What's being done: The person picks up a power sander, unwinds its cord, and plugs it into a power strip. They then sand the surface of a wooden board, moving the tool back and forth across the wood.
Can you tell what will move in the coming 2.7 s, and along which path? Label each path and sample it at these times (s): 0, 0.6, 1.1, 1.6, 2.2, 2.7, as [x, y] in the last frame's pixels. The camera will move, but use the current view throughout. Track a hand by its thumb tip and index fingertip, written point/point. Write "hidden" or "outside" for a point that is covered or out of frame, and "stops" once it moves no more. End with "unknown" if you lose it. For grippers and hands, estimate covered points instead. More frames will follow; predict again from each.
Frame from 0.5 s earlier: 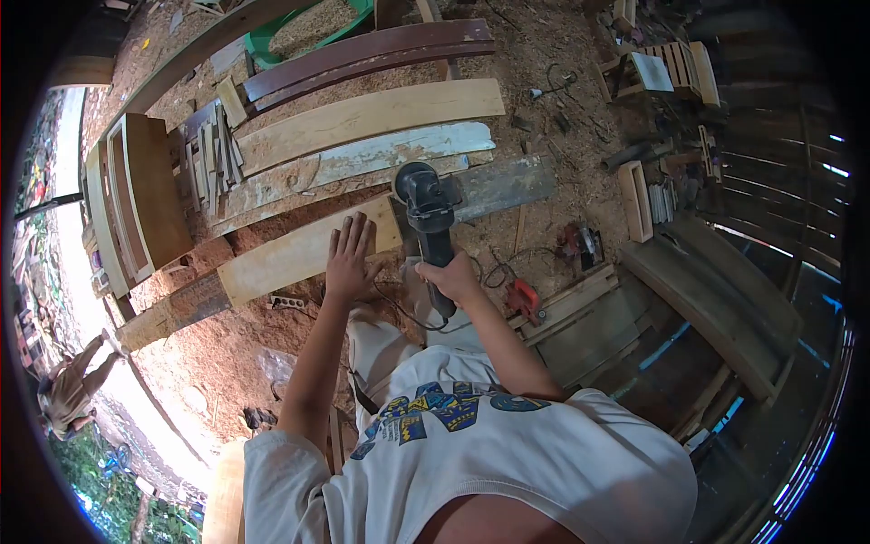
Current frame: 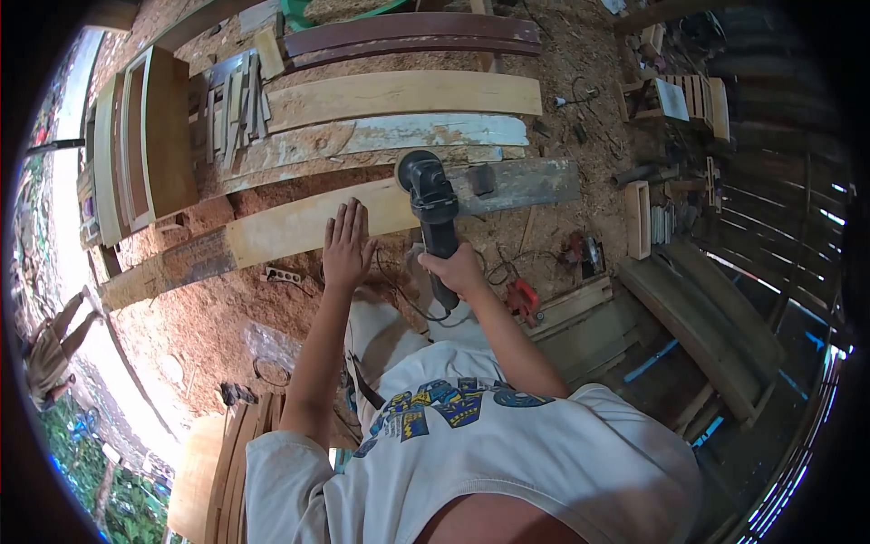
black corded power sander: [435, 211] [374, 236] [377, 237] [391, 234] [458, 220] [497, 209]
left hand: [374, 239]/[360, 204] [300, 254]/[280, 227] [308, 236]/[287, 209] [319, 235]/[295, 211] [412, 239]/[403, 185] [425, 225]/[420, 166]
right hand: [421, 260]/[428, 249] [364, 281]/[371, 279] [364, 283]/[372, 280] [378, 277]/[388, 282] [438, 262]/[445, 264] [479, 248]/[483, 247]

